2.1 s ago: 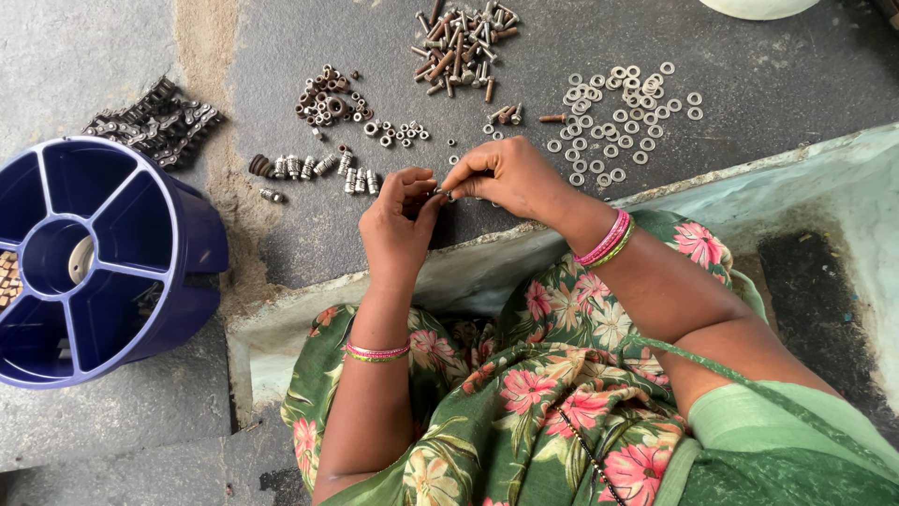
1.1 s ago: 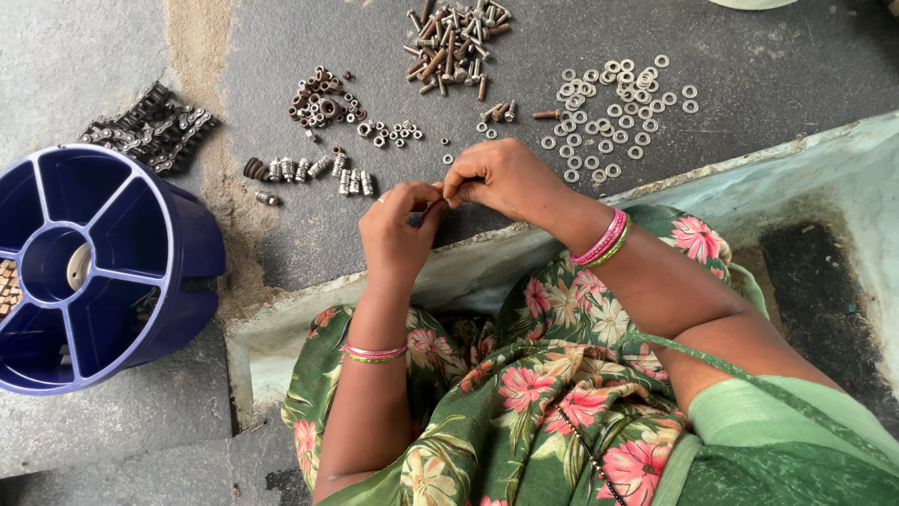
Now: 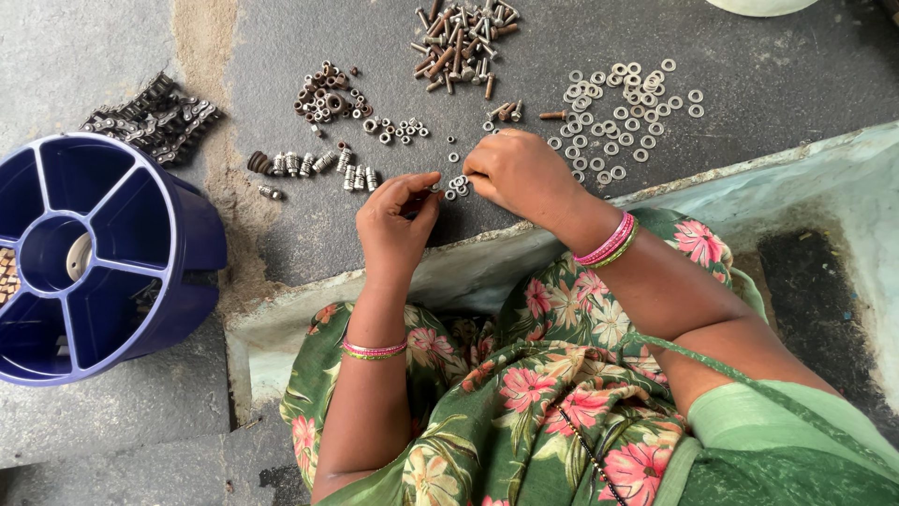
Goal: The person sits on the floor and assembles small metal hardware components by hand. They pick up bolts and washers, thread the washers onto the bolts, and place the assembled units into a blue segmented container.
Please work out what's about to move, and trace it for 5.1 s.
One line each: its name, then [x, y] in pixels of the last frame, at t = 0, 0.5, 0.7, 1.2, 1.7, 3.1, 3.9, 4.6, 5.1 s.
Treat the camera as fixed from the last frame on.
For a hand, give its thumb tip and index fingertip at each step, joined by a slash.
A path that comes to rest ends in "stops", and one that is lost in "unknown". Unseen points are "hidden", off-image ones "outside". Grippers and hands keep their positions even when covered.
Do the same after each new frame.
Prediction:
left hand: [437, 192]/[434, 176] [438, 197]/[437, 176] [438, 196]/[437, 176] [441, 197]/[425, 157] [437, 194]/[419, 163] [441, 195]/[430, 171] [439, 193]/[423, 172] [440, 196]/[428, 174] [442, 198]/[429, 183]
right hand: [470, 182]/[473, 172] [461, 199]/[455, 181] [461, 192]/[466, 185] [445, 181]/[444, 172] [451, 177]/[449, 167] [452, 188]/[452, 175] [483, 184]/[468, 160] [466, 191]/[470, 178] [453, 190]/[449, 171]

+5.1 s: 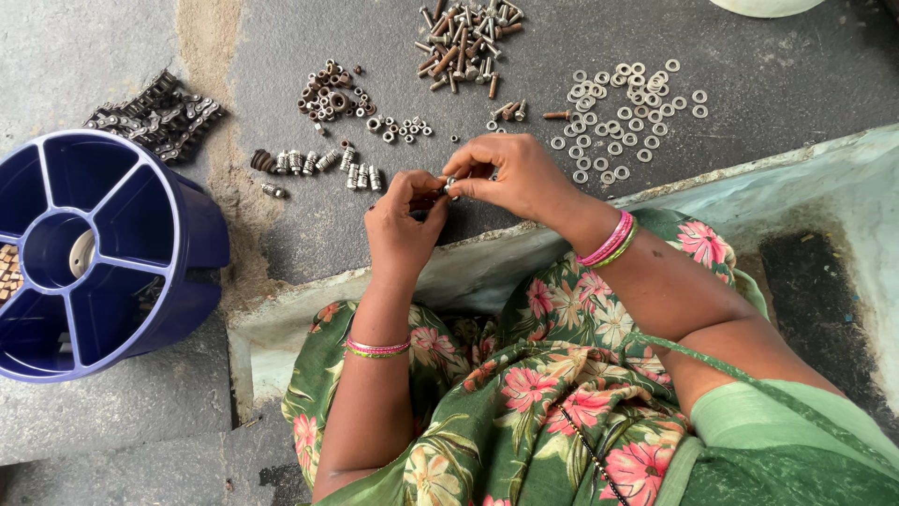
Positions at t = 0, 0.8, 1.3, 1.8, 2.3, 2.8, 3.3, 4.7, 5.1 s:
silver bolt stacked with washers: [447, 187] [439, 185] [428, 177] [427, 177] [427, 176] [427, 182] [427, 182] [407, 168] [403, 168]
small steel nut: hidden [428, 132] [430, 152] [433, 171] [425, 169] hidden hidden [408, 163] [404, 162]
left hand: [445, 198]/[432, 182] [440, 193]/[420, 180] [431, 187]/[410, 170] [429, 186]/[410, 170] [429, 185]/[409, 171] [429, 188]/[414, 178] [430, 190]/[413, 181] [410, 179]/[383, 179] [407, 179]/[376, 179]
right hand: [455, 190]/[452, 171] [453, 188]/[448, 174] [448, 168]/[432, 136] [439, 175]/[440, 167] [439, 182]/[434, 170] [433, 194]/[447, 173] [433, 193]/[439, 173] [454, 193]/[425, 146] [458, 190]/[429, 146]

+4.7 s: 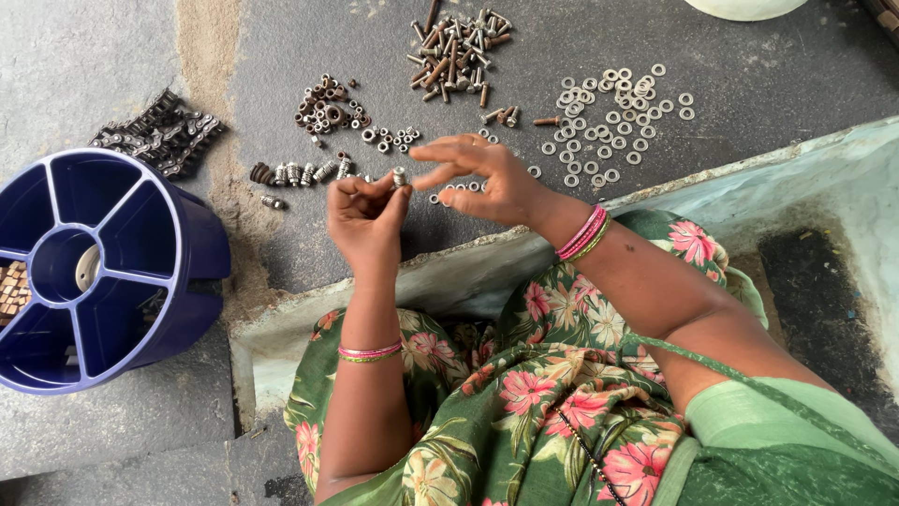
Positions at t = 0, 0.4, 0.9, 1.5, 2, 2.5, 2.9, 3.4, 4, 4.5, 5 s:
silver bolt stacked with washers: [399, 177] [395, 177] [417, 182] [415, 185] [424, 186] [432, 188] [419, 187] [428, 193] [422, 187] [375, 183] [374, 182]
short silver bolt: [490, 117] [490, 117] [490, 117] [490, 117] [490, 117] [490, 117] [490, 117] [490, 117] [490, 117] [476, 136] [461, 155]
small steel nut: [399, 171] [395, 171] [420, 177] [425, 181] [429, 183] [438, 185] [424, 183] [433, 190] [428, 182] [379, 177] [378, 177]
left hand: [402, 187]/[376, 188] [399, 187]/[369, 189] [417, 192]/[396, 192] [405, 194]/[390, 187] [416, 195]/[400, 183] [427, 199]/[396, 192] [414, 199]/[376, 197] [419, 203]/[381, 201] [415, 201]/[377, 202] [375, 199]/[364, 192] [411, 191]/[398, 177]
right hand: [444, 200]/[414, 154] [448, 196]/[418, 154] [440, 194]/[415, 157] [433, 196]/[412, 181] [443, 185]/[428, 173] [433, 175]/[428, 165] [434, 186]/[435, 179] [435, 183]/[444, 184] [439, 185]/[443, 183] [483, 123]/[478, 117] [467, 146]/[462, 144]

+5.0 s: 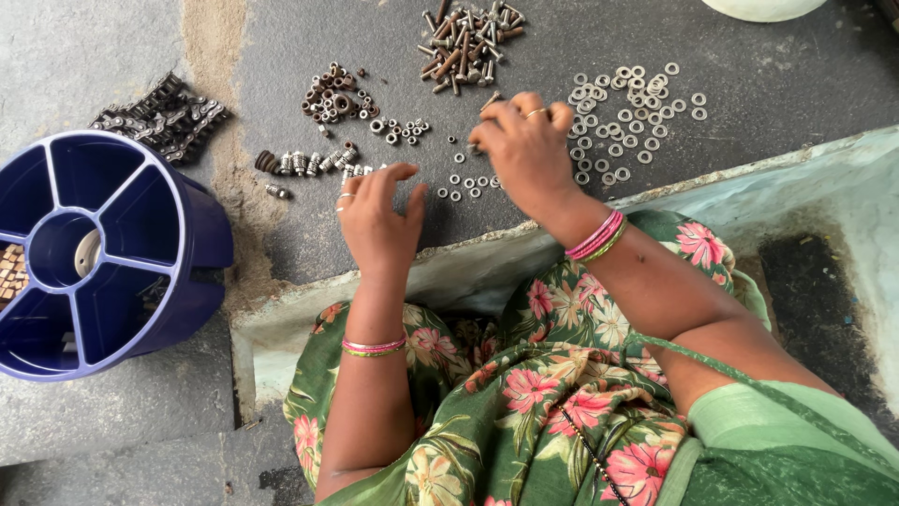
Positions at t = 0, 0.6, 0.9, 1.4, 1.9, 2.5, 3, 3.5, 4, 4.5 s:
short silver bolt: [475, 149] [431, 173] [393, 165] [365, 158] [371, 163] [417, 171] [439, 185] [446, 189] stops
left hand: [422, 184]/[410, 169] [426, 183]/[418, 175] [389, 173]/[380, 174] [367, 170]/[367, 148] [374, 172]/[372, 159] [420, 175]/[415, 169] [444, 190]/[439, 178] [447, 194]/[441, 184] [450, 190]/[441, 163] [451, 193]/[444, 168]
right hand: [479, 140]/[475, 138] [510, 135]/[495, 126] [459, 185]/[443, 160] [492, 198]/[481, 165] [477, 211]/[462, 170] [487, 198]/[476, 175] [484, 188]/[481, 178] [460, 192]/[452, 179] [497, 185]/[499, 163] [471, 194]/[466, 182]

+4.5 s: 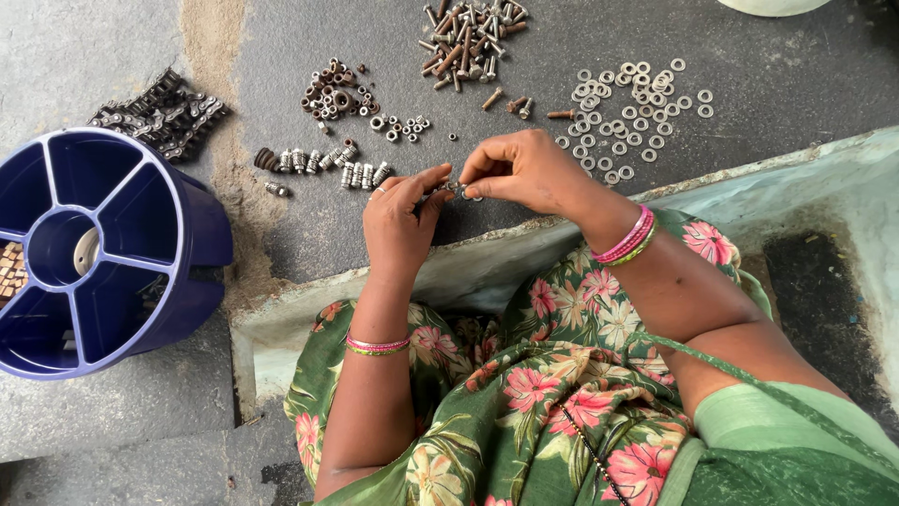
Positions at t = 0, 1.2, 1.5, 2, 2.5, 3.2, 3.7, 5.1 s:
right hand: [471, 192]/[467, 181] [490, 184]/[493, 173] [487, 189]/[498, 176] [467, 186]/[461, 176] [482, 185]/[483, 168] [473, 187]/[477, 176] [489, 178]/[487, 169] [468, 191]/[458, 176]

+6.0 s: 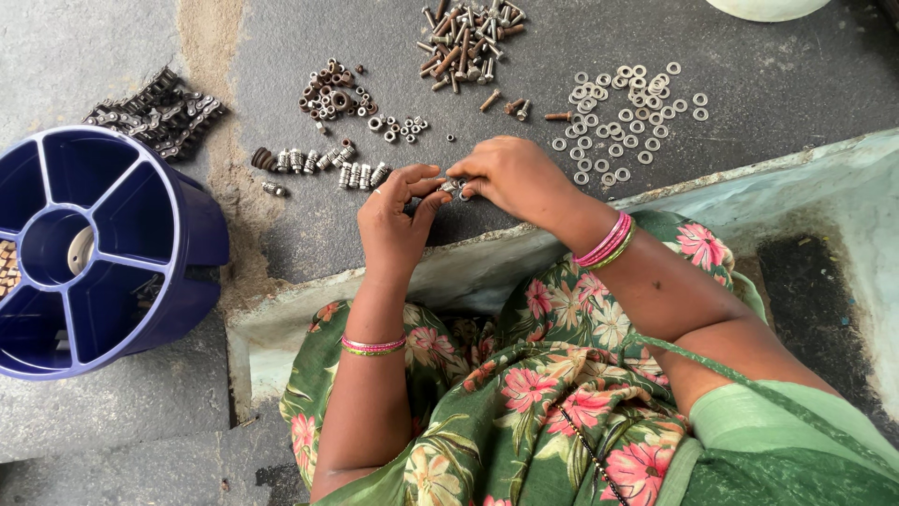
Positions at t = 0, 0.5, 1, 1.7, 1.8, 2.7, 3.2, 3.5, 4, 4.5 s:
small steel washer: hidden [464, 185] [450, 178] [444, 185] [446, 182] [441, 183] [433, 176] [434, 176] [440, 182] [440, 181]
right hand: [463, 192]/[453, 172] [472, 189]/[471, 175] [457, 176]/[454, 169] [459, 187]/[451, 177] [460, 177]/[455, 173] [449, 183]/[445, 174] [465, 206]/[466, 182] [460, 196]/[475, 190] [449, 181]/[450, 168] [447, 189]/[445, 170]

